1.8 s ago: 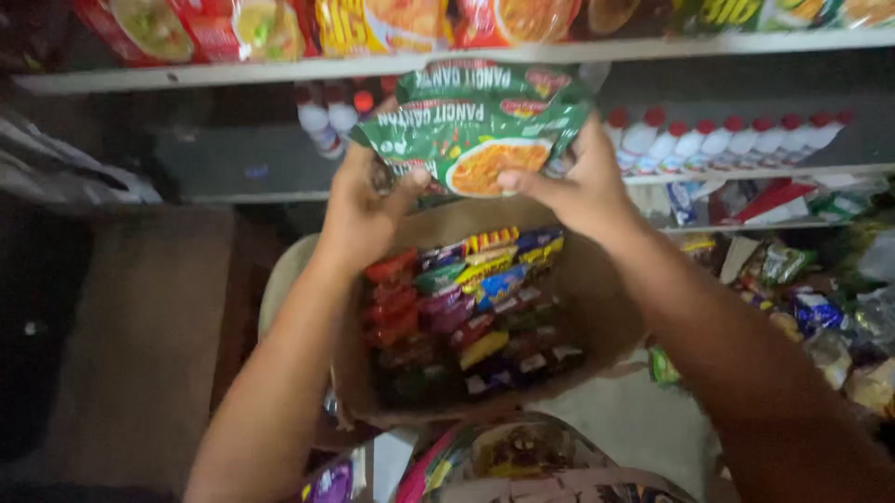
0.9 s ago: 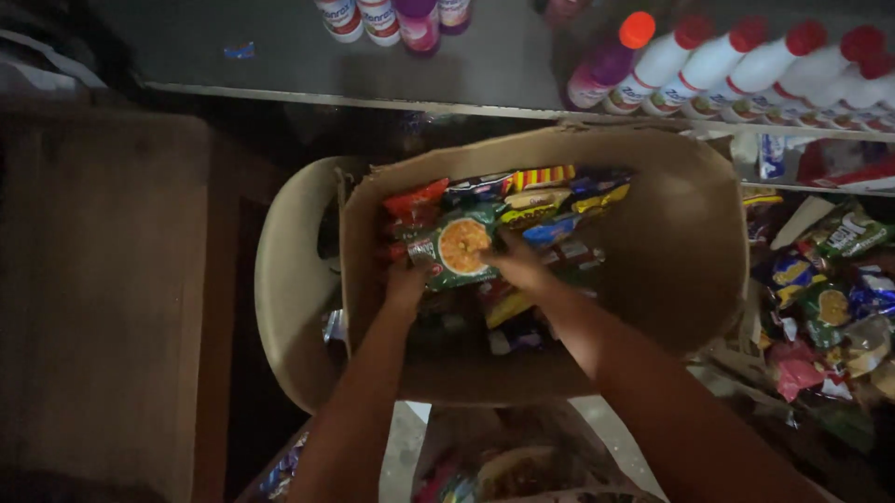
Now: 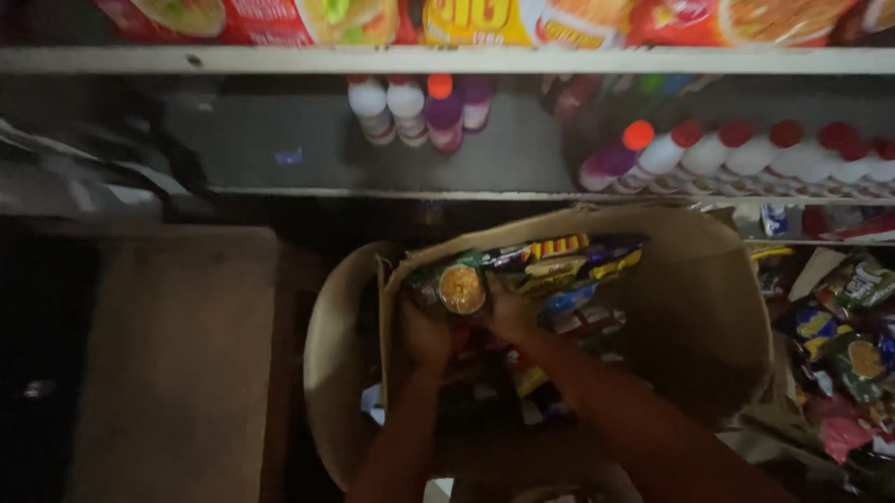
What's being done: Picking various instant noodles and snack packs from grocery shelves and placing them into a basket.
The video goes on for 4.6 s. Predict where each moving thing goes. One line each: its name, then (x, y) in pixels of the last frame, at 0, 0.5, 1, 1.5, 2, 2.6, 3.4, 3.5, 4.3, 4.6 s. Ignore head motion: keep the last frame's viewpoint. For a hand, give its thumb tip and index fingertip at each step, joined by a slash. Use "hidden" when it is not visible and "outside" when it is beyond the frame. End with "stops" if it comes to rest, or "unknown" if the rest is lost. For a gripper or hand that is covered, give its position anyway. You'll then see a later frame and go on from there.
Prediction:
red and yellow noodle packs (red in front): hidden hidden hidden hidden hidden hidden (578, 222) (533, 261) (446, 359) (449, 354)
left hand: (442, 297)/(396, 285) (485, 252)/(482, 234) unknown
right hand: (473, 310)/(486, 266) (496, 240)/(493, 228) unknown

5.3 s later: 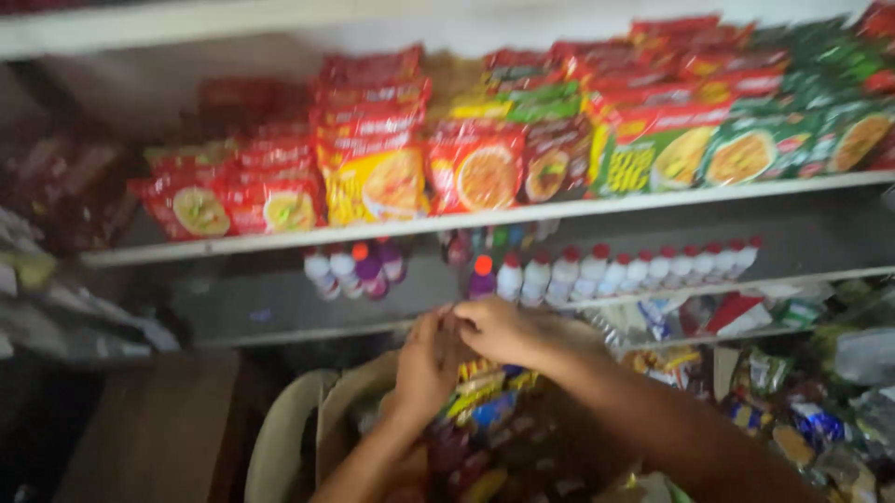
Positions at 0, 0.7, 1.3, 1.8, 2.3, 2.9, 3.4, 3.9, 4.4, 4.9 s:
green Pancit Canton noodle packs: hidden outside outside outside outside outside (589, 4) (577, 136) (489, 344) (443, 480)
left hand: (452, 331)/(445, 309) outside outside outside outside outside unknown
right hand: (458, 327)/(455, 322) outside outside outside outside outside unknown

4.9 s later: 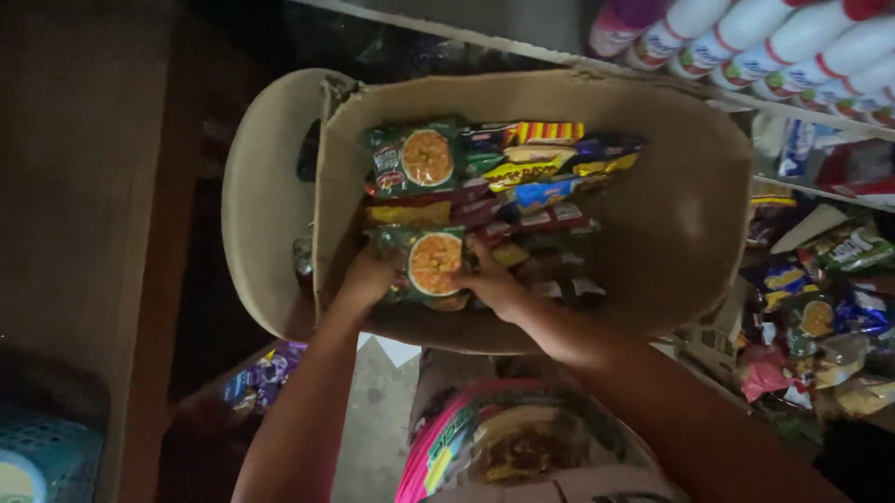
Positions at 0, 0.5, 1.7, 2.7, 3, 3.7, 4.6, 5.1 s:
green Pancit Canton noodle packs: (424, 264) (406, 269) hidden hidden hidden hidden (406, 281) (406, 281)
left hand: (404, 250)/(402, 255) (406, 268)/(405, 258) unknown
right hand: (450, 282)/(459, 240) (435, 291)/(417, 258) unknown

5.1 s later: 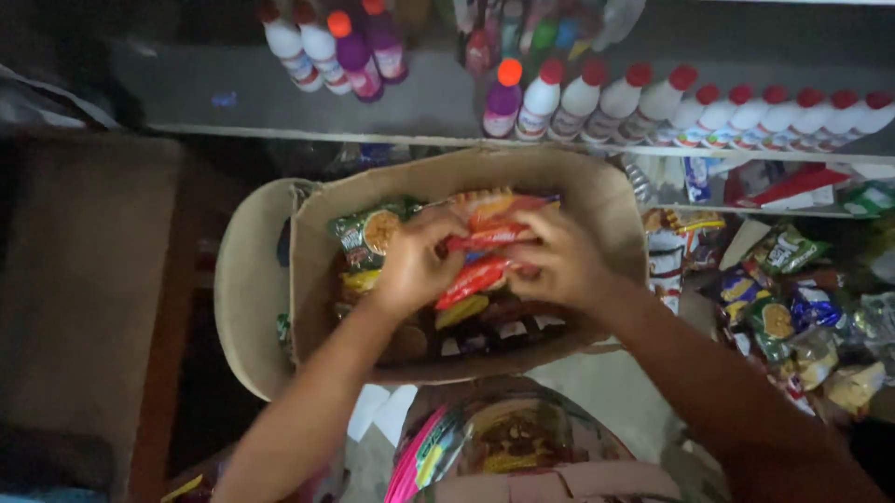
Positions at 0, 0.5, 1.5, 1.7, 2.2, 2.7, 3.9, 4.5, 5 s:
red noodle packs: (482, 251) (473, 286) (435, 222) (433, 211) (437, 215) (434, 206) stops
left hand: (459, 247)/(462, 233) (450, 273)/(447, 267) (410, 212)/(394, 194) (437, 252)/(440, 216) (437, 241)/(436, 209) (485, 176)/(501, 124) outside outside unknown
right hand: (510, 276)/(509, 256) (496, 277)/(493, 273) (466, 200)/(470, 193) (450, 210)/(457, 182) (464, 230)/(463, 207) (482, 166)/(486, 153) unknown

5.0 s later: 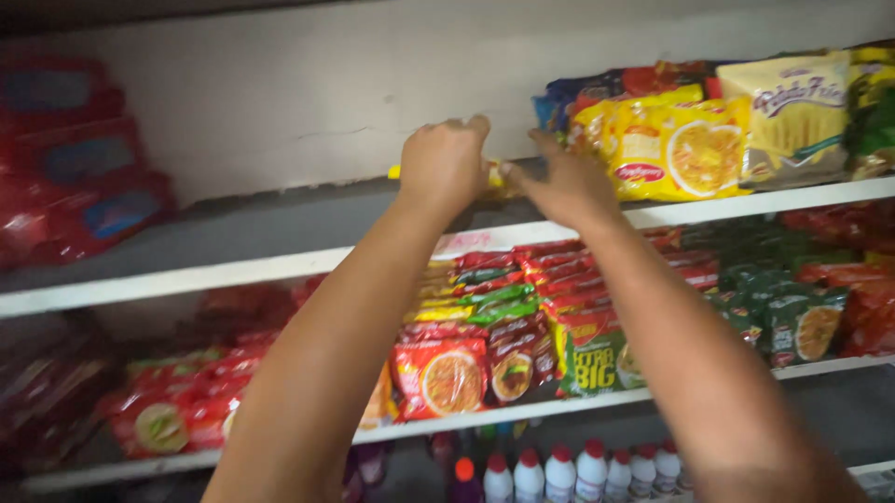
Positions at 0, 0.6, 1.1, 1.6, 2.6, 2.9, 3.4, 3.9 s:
single yellow noodle pack: (482, 177) (450, 389) outside outside outside outside stops
yellow Pancit Canton noodle packs: (674, 149) (674, 149) (674, 149) (674, 149) (674, 149) (674, 149) (629, 151) (632, 155)
left hand: (485, 157)/(473, 140) (440, 453)/(440, 442) outside outside outside/(427, 466) (473, 366)/(474, 313) (603, 196)/(560, 143) (639, 175)/(566, 142)
right hand: (505, 171)/(537, 131) (532, 391)/(533, 317) outside outside outside/(425, 494) (509, 302)/(505, 294) (651, 155)/(683, 117) (656, 163)/(672, 131)

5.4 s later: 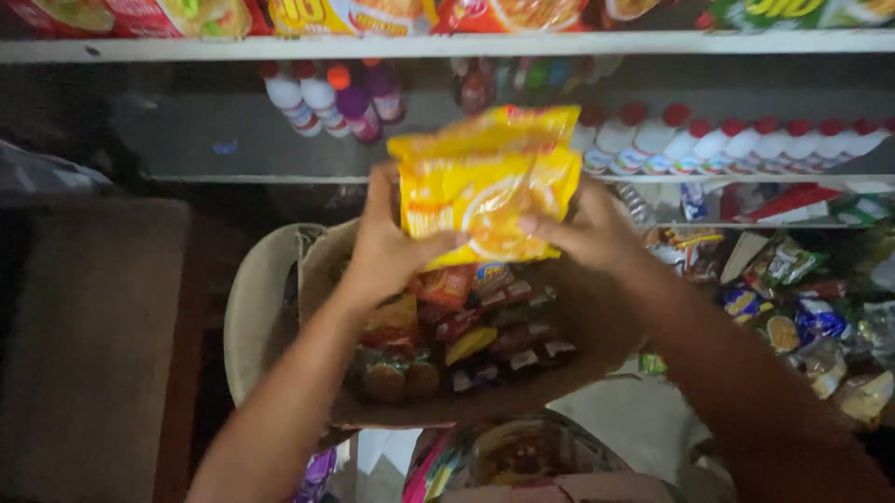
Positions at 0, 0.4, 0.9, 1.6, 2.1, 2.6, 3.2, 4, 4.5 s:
yellow Pancit Canton noodle packs: (485, 189) (451, 319) (447, 319) (436, 320) stops
left hand: (464, 236)/(418, 168) (440, 328)/(410, 293) (425, 325)/(407, 284) (478, 214)/(483, 171) unknown
right hand: (526, 221)/(525, 162) (467, 326)/(466, 315) (469, 323)/(467, 304) (477, 191)/(477, 179) unknown

